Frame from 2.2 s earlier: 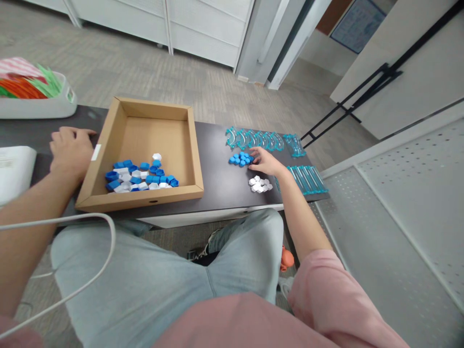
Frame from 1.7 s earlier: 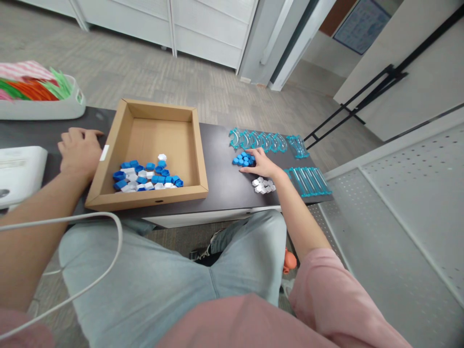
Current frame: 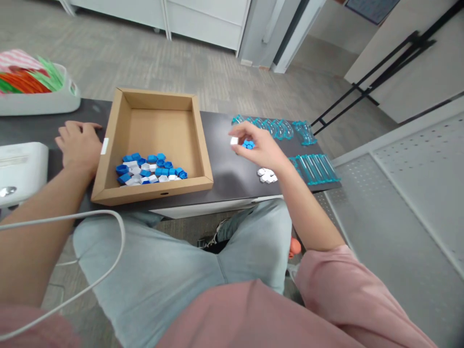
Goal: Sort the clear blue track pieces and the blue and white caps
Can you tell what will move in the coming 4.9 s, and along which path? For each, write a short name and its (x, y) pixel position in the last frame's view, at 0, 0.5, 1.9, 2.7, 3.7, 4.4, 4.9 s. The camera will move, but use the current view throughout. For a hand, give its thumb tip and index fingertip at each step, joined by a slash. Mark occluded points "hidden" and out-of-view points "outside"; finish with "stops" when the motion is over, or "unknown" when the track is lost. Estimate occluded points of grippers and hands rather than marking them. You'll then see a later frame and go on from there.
white hexagonal cap: (234, 141) (251, 180) (257, 176) stops
blue hexagonal cap: hidden hidden (159, 156) (263, 146) (259, 151) hidden hidden
right hand: (231, 147)/(228, 139) (250, 184)/(253, 182) (164, 156)/(159, 157) (264, 149)/(266, 146) (258, 156)/(259, 146) (163, 157)/(158, 155) (149, 144)/(143, 145)

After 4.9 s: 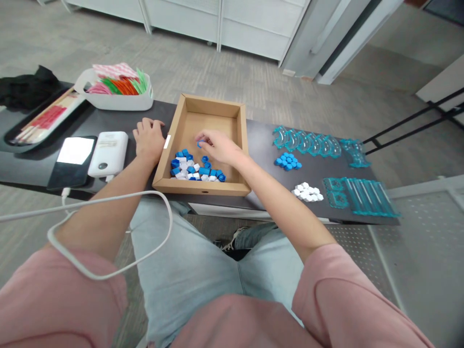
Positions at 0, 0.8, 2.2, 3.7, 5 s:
blue hexagonal cap: (199, 144) (309, 156) (301, 161) hidden hidden
blue hexagonal cap: hidden hidden (196, 159) (300, 161) hidden
blue hexagonal cap: hidden hidden hidden (208, 172) (293, 145)
right hand: (200, 144)/(194, 144) (307, 160)/(306, 154) (209, 159)/(199, 164) (300, 166)/(305, 156) (292, 150)/(293, 145)

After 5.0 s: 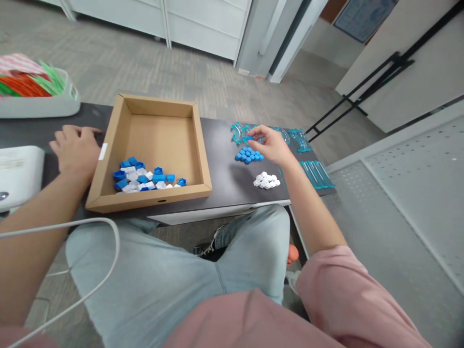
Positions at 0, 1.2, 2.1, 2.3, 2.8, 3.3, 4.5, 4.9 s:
blue hexagonal cap: (170, 178) (170, 178) (191, 145) (224, 139) (229, 148) (224, 155) (222, 160) (217, 161)
right hand: (246, 144)/(247, 138) (204, 158)/(202, 155) (188, 147)/(190, 149) (217, 141)/(222, 139) (226, 150)/(228, 147) (223, 158)/(218, 152) (218, 166)/(215, 157) (215, 167)/(211, 158)

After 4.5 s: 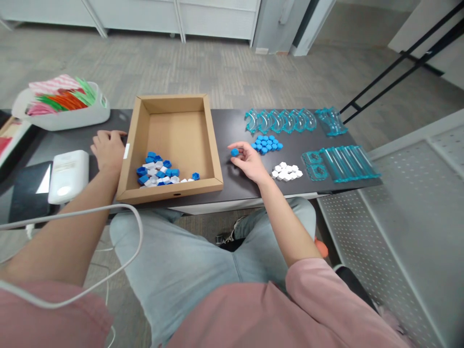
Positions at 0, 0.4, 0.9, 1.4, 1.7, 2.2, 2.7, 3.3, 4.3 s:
blue hexagonal cap: (235, 152) (231, 153) (229, 154) (238, 155) (242, 153) (244, 148) (254, 140) hidden hidden
blue hexagonal cap: (195, 176) (195, 176) (195, 176) (195, 176) (195, 176) (195, 176) (195, 176) (195, 176) (251, 133)
right hand: (231, 159)/(228, 149) (228, 159)/(224, 151) (224, 156)/(222, 152) (235, 159)/(231, 152) (234, 169)/(233, 157) (229, 167)/(233, 153) (227, 161)/(240, 148) (214, 162)/(208, 158) (247, 138)/(253, 134)

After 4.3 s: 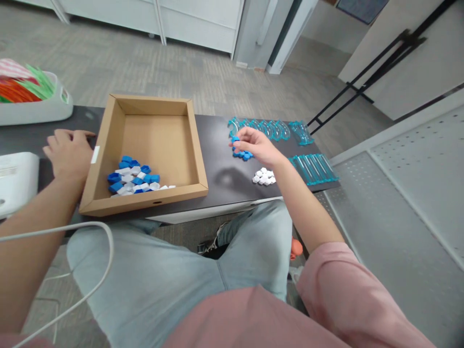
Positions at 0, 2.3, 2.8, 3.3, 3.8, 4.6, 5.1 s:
blue hexagonal cap: hidden hidden hidden (154, 167) (264, 137) (260, 148) hidden

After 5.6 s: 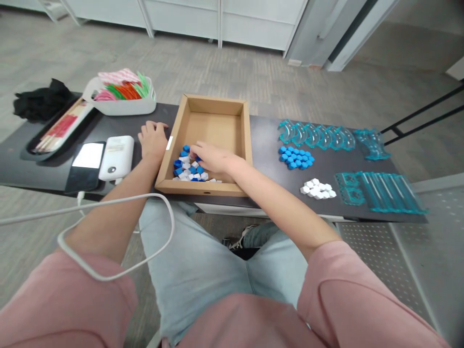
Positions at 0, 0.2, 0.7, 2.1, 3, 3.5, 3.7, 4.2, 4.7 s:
blue hexagonal cap: (202, 156) (203, 155) (275, 156) (310, 167) hidden hidden hidden hidden hidden
white hexagonal cap: hidden hidden hidden hidden hidden hidden hidden (203, 173) (266, 158)
right hand: (202, 160)/(193, 160) (203, 157)/(194, 156) (272, 159)/(273, 157) (309, 167)/(312, 167) (282, 168)/(305, 147) (285, 165)/(306, 145) (272, 156)/(281, 138) (205, 176)/(201, 175) (261, 160)/(258, 156)

